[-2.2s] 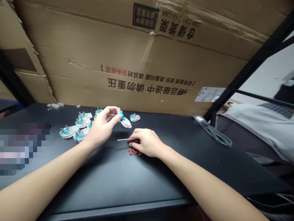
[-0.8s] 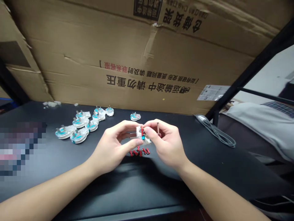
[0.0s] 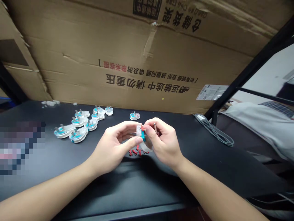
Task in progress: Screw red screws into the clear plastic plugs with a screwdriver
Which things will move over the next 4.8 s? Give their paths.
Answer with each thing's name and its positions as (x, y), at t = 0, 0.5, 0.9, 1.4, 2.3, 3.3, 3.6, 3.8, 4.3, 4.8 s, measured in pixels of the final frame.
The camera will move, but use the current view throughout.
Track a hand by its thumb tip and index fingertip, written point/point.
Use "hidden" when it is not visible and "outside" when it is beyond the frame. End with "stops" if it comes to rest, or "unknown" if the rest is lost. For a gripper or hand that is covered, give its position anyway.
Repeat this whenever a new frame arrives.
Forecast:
screwdriver with dark red handle: (156, 130) (158, 131) (158, 139) (158, 134) (164, 132) (165, 132) (166, 133) (163, 133) stops
small red clamp with screws: (143, 128) (142, 131) (141, 129) (142, 130) (144, 132) (145, 134) (147, 134) (147, 134) (147, 133) (144, 130)
left hand: (144, 139)/(145, 129) (143, 139)/(142, 127) (143, 139)/(142, 130) (142, 143)/(143, 133) (145, 146)/(148, 129) (145, 148)/(149, 129) (147, 146)/(151, 129) (147, 146)/(149, 129) (148, 145)/(148, 132) (146, 141)/(146, 129)
right hand: (143, 125)/(144, 133) (144, 130)/(141, 132) (138, 142)/(138, 135) (141, 133)/(140, 135) (144, 129)/(143, 135) (144, 129)/(146, 134) (145, 126)/(148, 135) (146, 125)/(147, 136) (146, 123)/(147, 135) (145, 125)/(145, 130)

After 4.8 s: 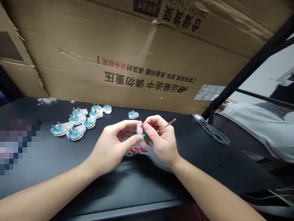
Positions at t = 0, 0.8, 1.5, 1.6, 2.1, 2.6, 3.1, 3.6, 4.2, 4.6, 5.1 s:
white and teal plastic plug: (142, 131) (139, 132) (138, 133) (139, 132) (137, 134) (137, 136) (131, 126) (131, 128) (130, 130) (132, 139) (130, 138)
screwdriver with dark red handle: (162, 129) (154, 120) (153, 121) (155, 120) (151, 124) (153, 124) (158, 123) (161, 120) (155, 123) (153, 124) (153, 130)
small red clamp with screws: (143, 128) (135, 122) (136, 123) (136, 123) (134, 122) (134, 123) (132, 119) (131, 121) (129, 120) (130, 124) (130, 130)
left hand: (144, 139)/(145, 127) (134, 126)/(139, 118) (137, 127)/(142, 120) (137, 128)/(142, 120) (134, 125)/(141, 118) (134, 125)/(141, 120) (133, 127)/(136, 118) (132, 125)/(138, 117) (131, 123)/(136, 124) (128, 124)/(137, 118) (131, 134)/(134, 135)
right hand: (144, 123)/(144, 128) (154, 120)/(152, 129) (151, 123)/(149, 122) (153, 121)/(153, 125) (151, 124)/(148, 129) (151, 124)/(145, 123) (158, 125)/(159, 125) (162, 120)/(164, 119) (155, 123)/(152, 127) (155, 125)/(149, 124) (152, 132)/(149, 134)

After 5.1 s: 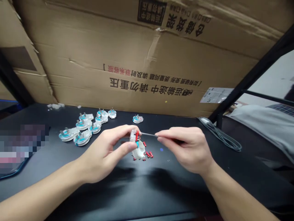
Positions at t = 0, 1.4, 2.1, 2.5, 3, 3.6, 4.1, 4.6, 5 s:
white and teal plastic plug: (137, 144) (140, 170) (144, 168) (144, 165) (148, 165) (145, 163) (146, 169) stops
screwdriver with dark red handle: (159, 136) (157, 173) (160, 166) (160, 163) (166, 166) (165, 162) (162, 163) stops
small red clamp with screws: (137, 136) (142, 148) (143, 148) (143, 147) (144, 148) (145, 148) (146, 149) (144, 147) (144, 147)
left hand: (138, 141)/(141, 141) (145, 150)/(151, 159) (145, 149)/(158, 148) (144, 149)/(156, 150) (147, 154)/(158, 153) (148, 155)/(151, 157) (150, 156)/(151, 162) (146, 151)/(155, 156) (147, 153)/(157, 156)
right hand: (159, 137)/(156, 140) (149, 153)/(143, 153) (148, 146)/(142, 148) (147, 146)/(142, 147) (148, 148)/(144, 151) (148, 149)/(147, 151) (147, 152)/(148, 155) (148, 147)/(144, 148) (151, 147)/(144, 149)

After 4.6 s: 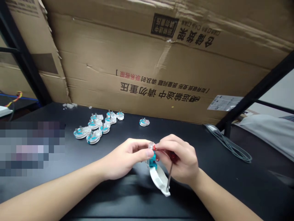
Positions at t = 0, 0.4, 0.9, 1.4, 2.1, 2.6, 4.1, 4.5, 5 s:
white and teal plastic plug: (156, 169) (156, 168) (155, 168) (153, 150) (152, 149) (144, 136) (145, 139) (147, 142) (147, 143)
screwdriver with dark red handle: (172, 165) (171, 165) (170, 164) (167, 141) (165, 140) (171, 139) (178, 144) (173, 144) (172, 145)
small red clamp with screws: (154, 149) (154, 149) (154, 149) (148, 137) (148, 137) (147, 135) (146, 137) (148, 139) (147, 140)
left hand: (156, 152)/(164, 158) (157, 154)/(166, 158) (157, 155)/(164, 159) (150, 143)/(156, 137) (149, 144)/(154, 137) (145, 141)/(150, 132) (143, 144)/(151, 134) (146, 146)/(151, 138) (146, 147)/(150, 140)
right hand: (158, 149)/(155, 150) (161, 149)/(155, 151) (158, 149)/(155, 151) (168, 141)/(164, 146) (167, 138)/(164, 146) (173, 140)/(170, 142) (173, 144)/(177, 146) (171, 145)/(172, 147) (172, 145)/(169, 147)

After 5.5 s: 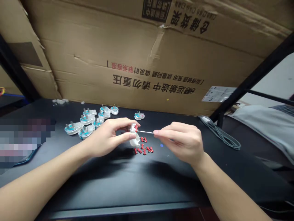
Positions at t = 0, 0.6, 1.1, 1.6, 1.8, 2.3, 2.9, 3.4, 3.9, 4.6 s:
white and teal plastic plug: (134, 135) (131, 128) (143, 120) stops
white and teal plastic plug: (105, 110) (105, 110) (105, 110) (121, 121) (131, 126) (128, 121) (127, 119) (153, 125) (132, 118) (133, 120)
screwdriver with dark red handle: (157, 133) (158, 120) (159, 118) (147, 128) (146, 136) (152, 139) (154, 144) (172, 129) (132, 177) (135, 161)
small red clamp with screws: (136, 128) (143, 122) (145, 119) stops
small red clamp with screws: (151, 150) (151, 150) (151, 150) (151, 150) (151, 150) (151, 150) (151, 147) (138, 160) (119, 179) hidden
left hand: (136, 134)/(139, 131) (136, 129)/(133, 123) (132, 111)/(134, 103) (121, 124)/(123, 122) (131, 131)/(132, 125) (132, 118)/(129, 117) (130, 122)/(129, 116) (150, 135)/(151, 121) (135, 118)/(133, 112) (137, 122)/(135, 115)
right hand: (157, 135)/(153, 136) (158, 120)/(157, 124) (158, 118)/(156, 123) (147, 132)/(144, 132) (144, 138)/(137, 127) (149, 142)/(148, 143) (156, 148)/(156, 152) (153, 131)/(151, 134) (125, 184)/(122, 173) (133, 159)/(130, 162)

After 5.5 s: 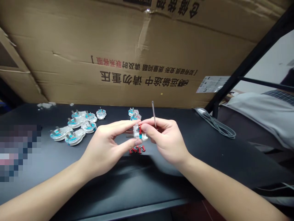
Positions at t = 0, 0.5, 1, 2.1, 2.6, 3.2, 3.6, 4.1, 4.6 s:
white and teal plastic plug: (139, 132) (140, 134) (139, 132) (140, 133) (136, 130) (135, 132) (128, 124) (127, 122) (128, 124)
screwdriver with dark red handle: (156, 125) (155, 126) (155, 126) (151, 121) (149, 122) (148, 123) (155, 120) (159, 118) (155, 119)
small red clamp with screws: (140, 129) (141, 129) (140, 129) (141, 128) (131, 124) (132, 125) (128, 116) (126, 116) (126, 118)
left hand: (142, 141)/(143, 122) (143, 141)/(144, 123) (143, 141)/(143, 122) (144, 141)/(146, 123) (135, 131)/(138, 120) (136, 132)/(139, 123) (132, 127)/(132, 117) (127, 125)/(132, 111) (128, 123)/(132, 117)
right hand: (141, 125)/(136, 128) (141, 126)/(137, 128) (141, 128)/(139, 129) (146, 121)/(144, 130) (149, 122)/(145, 130) (149, 123)/(143, 128) (155, 122)/(154, 125) (155, 122)/(158, 119) (156, 121)/(152, 122)

